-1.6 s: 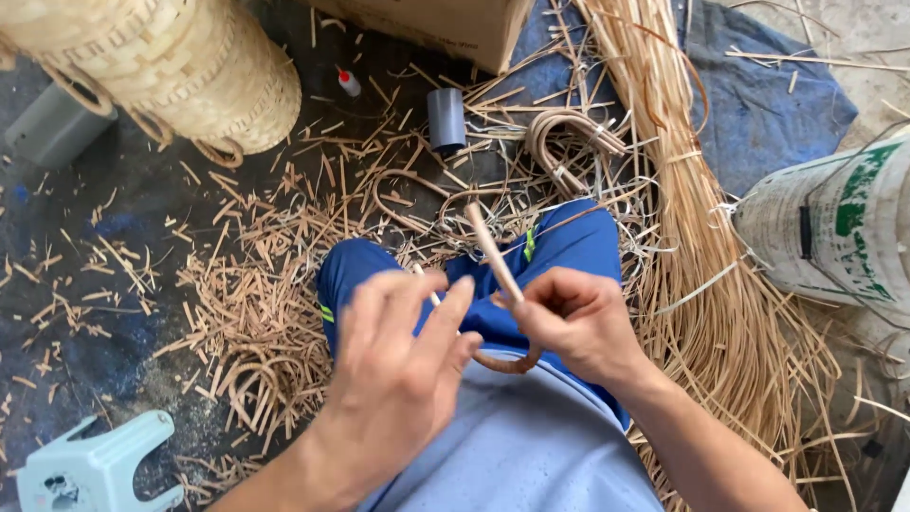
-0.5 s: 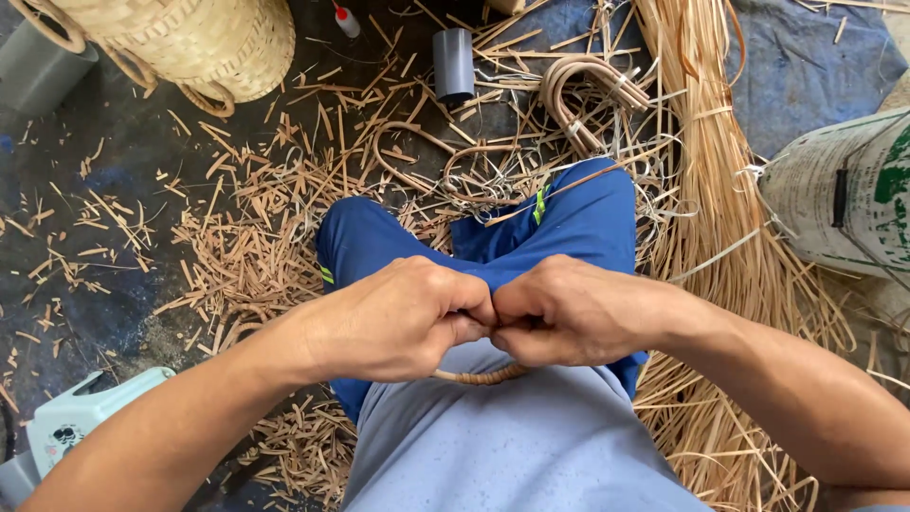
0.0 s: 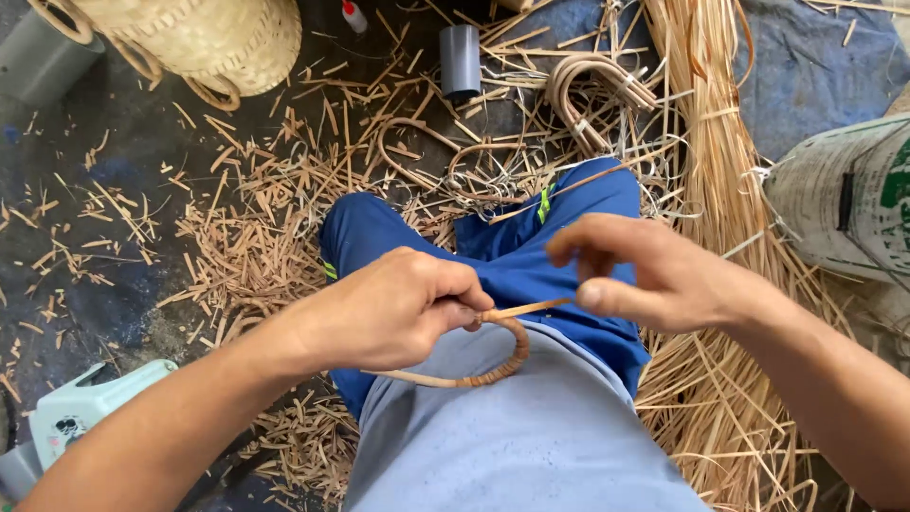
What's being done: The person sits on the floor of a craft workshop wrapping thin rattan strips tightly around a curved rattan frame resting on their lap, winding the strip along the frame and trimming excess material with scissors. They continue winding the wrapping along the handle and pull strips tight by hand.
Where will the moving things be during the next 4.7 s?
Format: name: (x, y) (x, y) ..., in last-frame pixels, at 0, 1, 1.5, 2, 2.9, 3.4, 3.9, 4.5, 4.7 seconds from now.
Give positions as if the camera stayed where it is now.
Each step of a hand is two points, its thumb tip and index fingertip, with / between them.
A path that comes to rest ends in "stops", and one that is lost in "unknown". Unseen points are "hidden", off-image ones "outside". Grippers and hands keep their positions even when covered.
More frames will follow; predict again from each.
wrapped U-shaped rattan handle: (512, 363) (534, 373) (513, 393) (468, 198) (453, 217) (425, 219) (250, 281) hidden hidden
scissors with yellow-green handles: hidden hidden (703, 350) (607, 328) (557, 242) (515, 229) hidden hidden hidden
left hand: (471, 314)/(484, 310) (500, 312)/(506, 296) (505, 384)/(483, 372) (423, 237)/(432, 195) (438, 239)/(429, 194) (431, 248)/(413, 191) (210, 294)/(217, 278) (315, 277)/(301, 264) (364, 268)/(350, 250)
right hand: (568, 294)/(561, 260) (522, 306)/(546, 338) (531, 403)/(561, 417) (596, 345)/(615, 352) (570, 270)/(590, 224) (531, 256)/(547, 220) (647, 322)/(644, 308) (647, 279)/(652, 283) (587, 194)/(590, 170)

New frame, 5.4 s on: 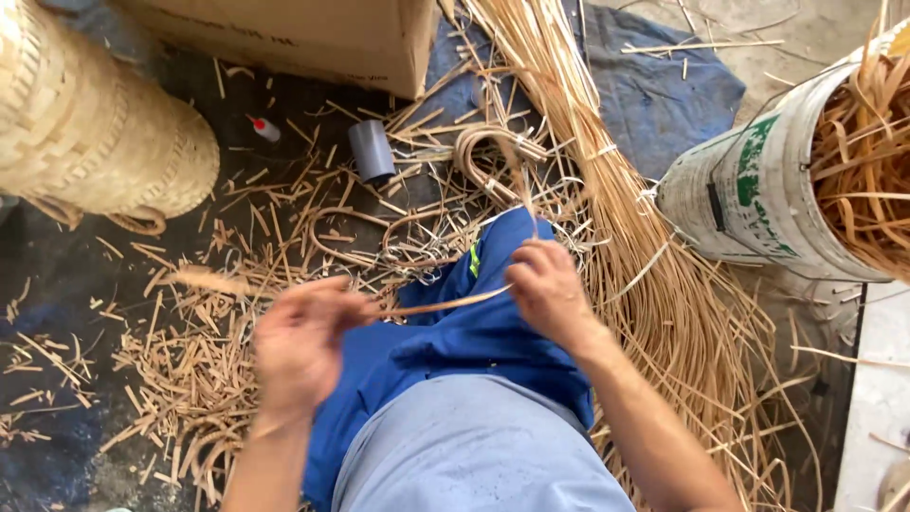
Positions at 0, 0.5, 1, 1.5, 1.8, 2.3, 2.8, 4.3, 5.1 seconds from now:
bare U-shaped rattan frame: (402, 220) (402, 220) (402, 220) (402, 220) (402, 220) (402, 220) (408, 223) (512, 281) (492, 283)
long thin rattan strip: (462, 300) (511, 227) (453, 284) (430, 246) (445, 268) (483, 297) (546, 291) (534, 225) (524, 248)
left hand: (328, 298)/(345, 283) (436, 323)/(405, 254) (412, 265)/(413, 259) (245, 215)/(250, 211) (275, 210)/(283, 208) (463, 296)/(465, 300) (403, 244)/(389, 237) (437, 300)/(412, 259) (485, 272)/(495, 247)
right hand: (510, 279)/(509, 271) (500, 239)/(489, 225) (482, 317)/(479, 291) (758, 330)/(747, 325) unknown

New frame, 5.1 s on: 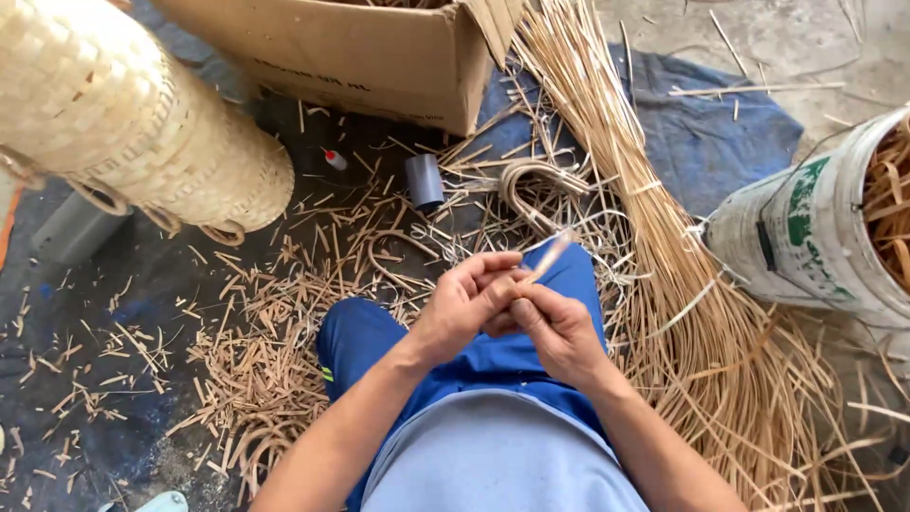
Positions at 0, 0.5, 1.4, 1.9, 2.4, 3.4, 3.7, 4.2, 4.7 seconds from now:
bare U-shaped rattan frame: (509, 292) (497, 337) (508, 354) (516, 355) (507, 336) (506, 334) (501, 333) (504, 335) (513, 341)
long thin rattan strip: (545, 262) (583, 282) (537, 364) (540, 364) (547, 332) (520, 348) (517, 349) (520, 338) (571, 323)
left hand: (500, 279)/(512, 257) (496, 336)/(511, 322) (512, 367)/(515, 347) (520, 369)/(518, 355) (512, 352)/(507, 339) (510, 336)/(504, 328) (506, 336)/(504, 330) (506, 338)/(506, 333) (513, 353)/(518, 339)
right hand: (519, 306)/(498, 292) (611, 297)/(598, 279) (557, 362)/(542, 350) (560, 365)/(551, 353) (574, 333)/(564, 335) (524, 358)/(519, 366) (526, 361)/(515, 370) (533, 361)/(518, 341) (514, 320)/(526, 335)

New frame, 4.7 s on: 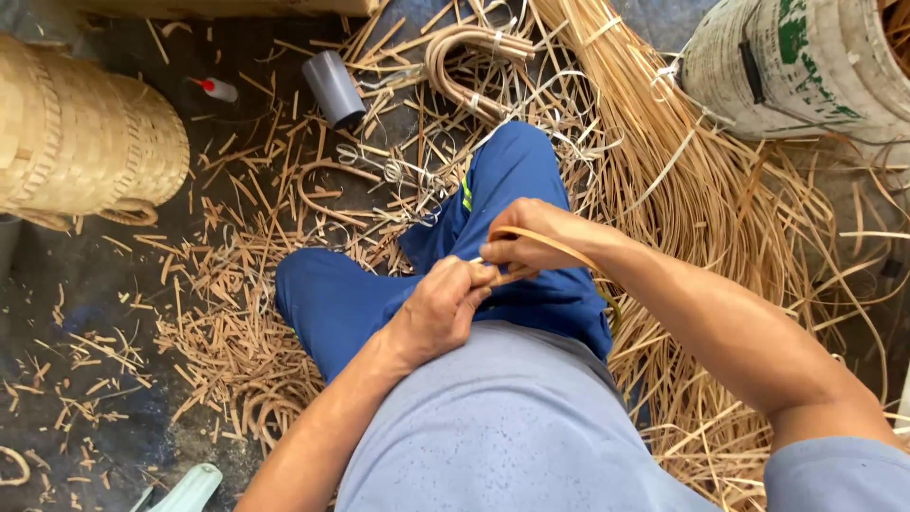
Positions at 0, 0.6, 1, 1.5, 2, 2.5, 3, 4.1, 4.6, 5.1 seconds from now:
bare U-shaped rattan frame: (483, 277) (470, 261) (475, 258) (476, 271) (484, 271) (494, 276) (473, 253) (487, 263) (498, 270) (487, 257)
long thin rattan strip: (547, 242) (541, 187) (491, 285) (506, 307) (543, 249) (552, 256) (535, 244) (547, 256) (566, 235) (563, 279)
left hand: (486, 291)/(487, 277) (466, 261)/(470, 254) (473, 256)/(475, 253) (482, 268)/(485, 264) (481, 277)/(478, 268) (490, 291)/(490, 281) (469, 256)/(470, 254) (484, 273)/(481, 268) (488, 279)/(490, 269) (486, 263)/(492, 253)
right hand: (484, 250)/(501, 261) (618, 157)/(624, 156) (506, 307)/(496, 288) (491, 287)/(483, 273) (476, 241)/(491, 250) (484, 263)/(501, 272) (578, 193)/(580, 191) (490, 246)/(486, 241) (483, 255)/(507, 271) (631, 159)/(649, 166)

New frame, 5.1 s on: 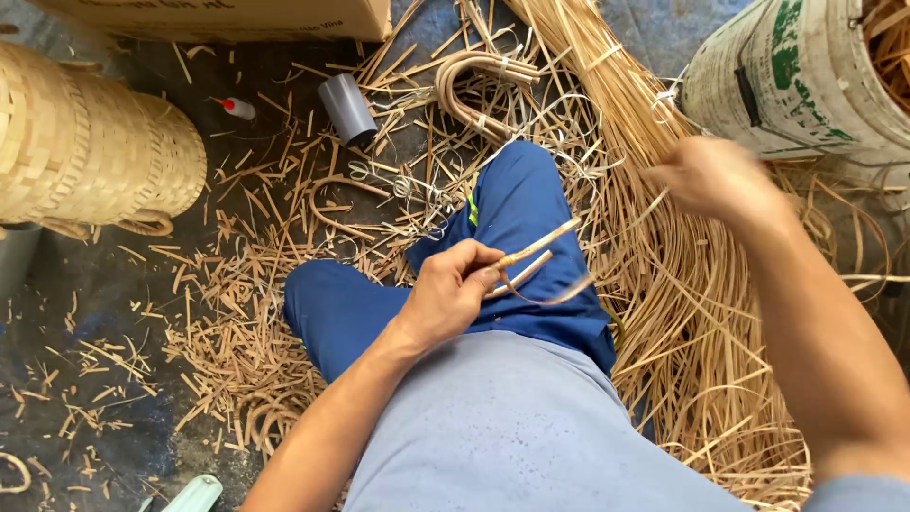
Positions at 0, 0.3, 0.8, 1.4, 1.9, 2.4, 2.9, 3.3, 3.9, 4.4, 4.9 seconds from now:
bare U-shaped rattan frame: (498, 266) (498, 261) (504, 281) (521, 284) (499, 274) (513, 287) (522, 283) (506, 268) (518, 278) (520, 277) (514, 270)
long thin rattan strip: (572, 290) (538, 313) (563, 300) (557, 248) (549, 335) (549, 276) (576, 247) (542, 271) (554, 297) (529, 239) (569, 303)
left hand: (497, 272)/(503, 262) (499, 266)/(504, 261) (507, 283)/(505, 278) (508, 291)/(518, 275) (498, 279)/(499, 272) (511, 299)/(505, 296) (512, 294)/(518, 278) (504, 273)/(505, 269) (522, 294)/(521, 291) (515, 289)/(518, 275) (509, 274)/(511, 268)
right hand: (640, 175)/(657, 181) (551, 274)/(543, 261) (517, 279)/(518, 264) (505, 257)/(535, 271) (618, 238)/(618, 244) (512, 266)/(516, 263) (522, 260)/(539, 268) (622, 224)/(619, 229) (522, 278)/(521, 269) (539, 247)/(548, 252) (641, 270)/(640, 262)

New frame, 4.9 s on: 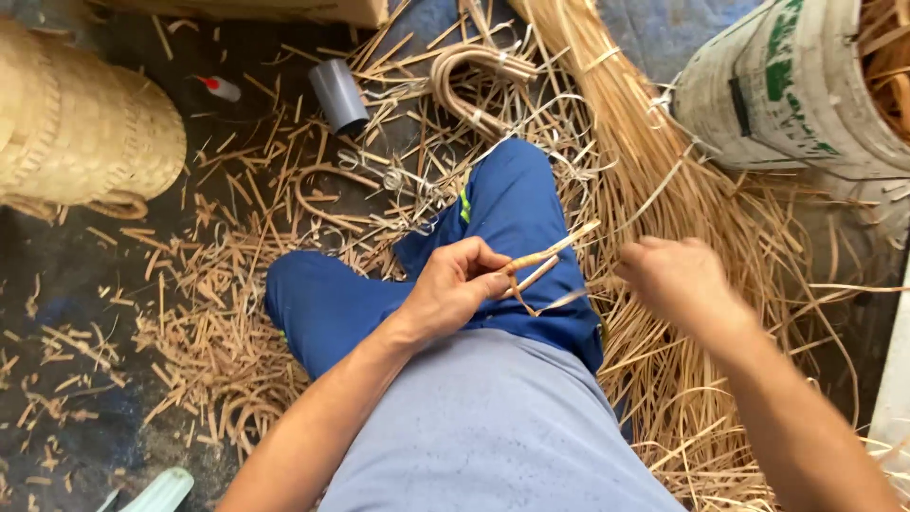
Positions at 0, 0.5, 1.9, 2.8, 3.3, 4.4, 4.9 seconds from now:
bare U-shaped rattan frame: (509, 266) (479, 239) (456, 248) (461, 252) (471, 251) (457, 244) (455, 244)
long thin rattan strip: (562, 300) (487, 290) (488, 254) (480, 274) (569, 280) (482, 269) (522, 267)
left hand: (504, 270)/(506, 264) (473, 248)/(476, 236) (449, 250)/(453, 240) (458, 251)/(463, 243) (468, 251)/(471, 244) (456, 238)/(463, 230) (456, 243)/(462, 233)
right hand: (631, 268)/(631, 261) (484, 285)/(487, 265) (500, 252)/(513, 215) (493, 307)/(495, 281) (486, 274)/(483, 283) (491, 293)/(495, 275) (551, 287)/(554, 273)

